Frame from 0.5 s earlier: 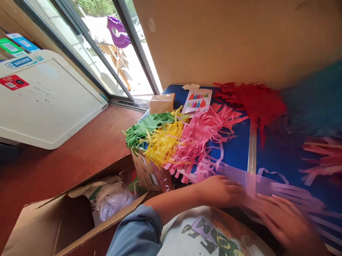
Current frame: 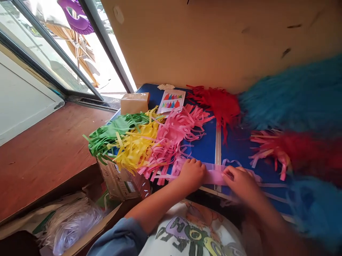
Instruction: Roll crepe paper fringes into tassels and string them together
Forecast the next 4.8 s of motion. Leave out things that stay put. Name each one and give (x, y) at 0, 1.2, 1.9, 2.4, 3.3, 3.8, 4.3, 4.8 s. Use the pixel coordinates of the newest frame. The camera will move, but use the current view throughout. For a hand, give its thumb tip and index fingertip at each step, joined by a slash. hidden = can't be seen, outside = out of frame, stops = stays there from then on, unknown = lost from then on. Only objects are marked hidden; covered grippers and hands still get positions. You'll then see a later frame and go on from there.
pink fringed crepe paper sheet: (215, 174) (214, 170) (214, 168) (214, 168) (218, 169) (212, 167) (212, 167) (208, 166)
left hand: (206, 171)/(201, 171) (199, 165)/(200, 162) (201, 161)/(202, 160) (202, 161)/(201, 160) (218, 195)/(212, 168) (181, 152)/(172, 139) (210, 187)/(207, 160) (205, 189)/(209, 161)
right hand: (224, 174)/(224, 176) (225, 164)/(225, 169) (230, 163)/(229, 165) (230, 163)/(230, 164) (230, 161)/(228, 162) (229, 162)/(227, 162) (228, 161)/(225, 162) (196, 178)/(202, 158)

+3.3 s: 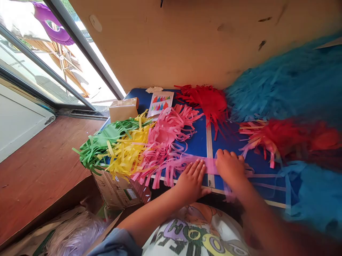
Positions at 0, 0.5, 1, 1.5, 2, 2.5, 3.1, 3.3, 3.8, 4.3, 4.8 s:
pink fringed crepe paper sheet: (211, 166) (206, 165) (205, 164) (200, 164) (212, 165) (208, 172) (207, 181) (207, 180) (205, 178) (205, 177) (213, 179)
left hand: (212, 192)/(205, 166) (172, 153)/(162, 142) (203, 185)/(199, 158) (200, 187)/(201, 159) (203, 186)/(196, 158) (205, 194)/(206, 173) (200, 189)/(201, 186) (196, 183)/(194, 183) (194, 174)/(189, 175) (188, 169)/(189, 168) (214, 208)/(213, 181)
right hand: (221, 157)/(220, 157) (221, 157)/(219, 157) (220, 157)/(218, 157) (190, 177)/(195, 157) (217, 172)/(225, 161) (211, 181)/(209, 175) (220, 191)/(210, 189) (220, 186)/(214, 187) (219, 174)/(219, 179) (221, 173)/(222, 172) (223, 173)/(221, 172)

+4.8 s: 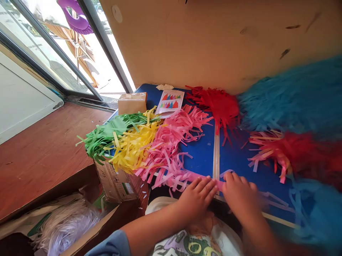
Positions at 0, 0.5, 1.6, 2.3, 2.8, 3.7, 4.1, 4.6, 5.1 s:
pink fringed crepe paper sheet: (218, 185) (210, 182) (213, 182) (216, 180) (208, 179) (210, 189) stops
left hand: (217, 215)/(218, 187) (204, 198)/(207, 180) (205, 194)/(210, 187) (208, 185)/(211, 178) (209, 198)/(207, 177) (202, 193)/(204, 188) (203, 192)/(201, 191) (200, 188)/(197, 187) (198, 184)/(195, 185)
right hand: (229, 180)/(227, 179) (205, 202)/(210, 181) (215, 195)/(213, 183) (225, 184)/(221, 180) (206, 198)/(209, 178) (219, 199)/(214, 191) (220, 196)/(218, 195) (227, 191)/(225, 195) (226, 188)/(228, 196)

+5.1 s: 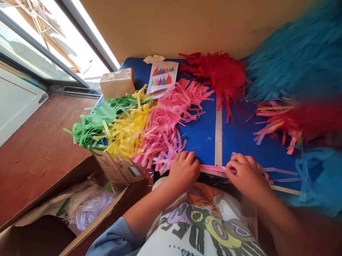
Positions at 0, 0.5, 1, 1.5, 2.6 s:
left hand: (198, 165)/(195, 165) (200, 167)/(201, 165) (197, 174)/(198, 163) (194, 168)/(195, 162) (189, 167)/(189, 161)
right hand: (227, 166)/(229, 172) (232, 164)/(238, 168) (233, 165)/(234, 164) (179, 194)/(193, 163) (217, 180)/(230, 162)

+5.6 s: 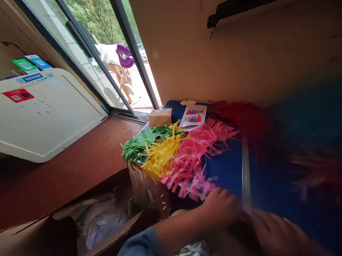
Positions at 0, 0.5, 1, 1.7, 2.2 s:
left hand: (237, 211)/(232, 211) (233, 204)/(231, 204) (226, 199)/(223, 197) (229, 193)/(224, 194) (235, 198)/(229, 195)

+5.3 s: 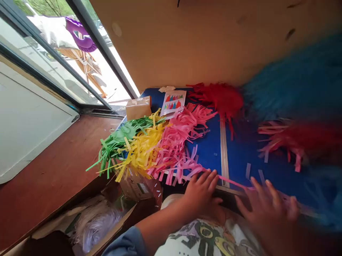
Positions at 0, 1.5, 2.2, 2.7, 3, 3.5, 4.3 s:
pink fringed crepe paper sheet: (231, 182) (230, 194) (225, 197) (214, 202) (216, 199) (217, 201) (220, 205)
left hand: (223, 199)/(219, 177) (224, 188)/(228, 187) (229, 196)/(232, 195) (215, 191)/(218, 195) (216, 190)/(222, 187) (214, 190)/(218, 192) (220, 201)/(220, 204)
right hand: (239, 195)/(245, 188) (235, 195)/(229, 197) (235, 194)/(233, 196) (217, 155)/(215, 155) (224, 184)/(223, 183) (221, 192)/(220, 193) (224, 198)/(225, 200)

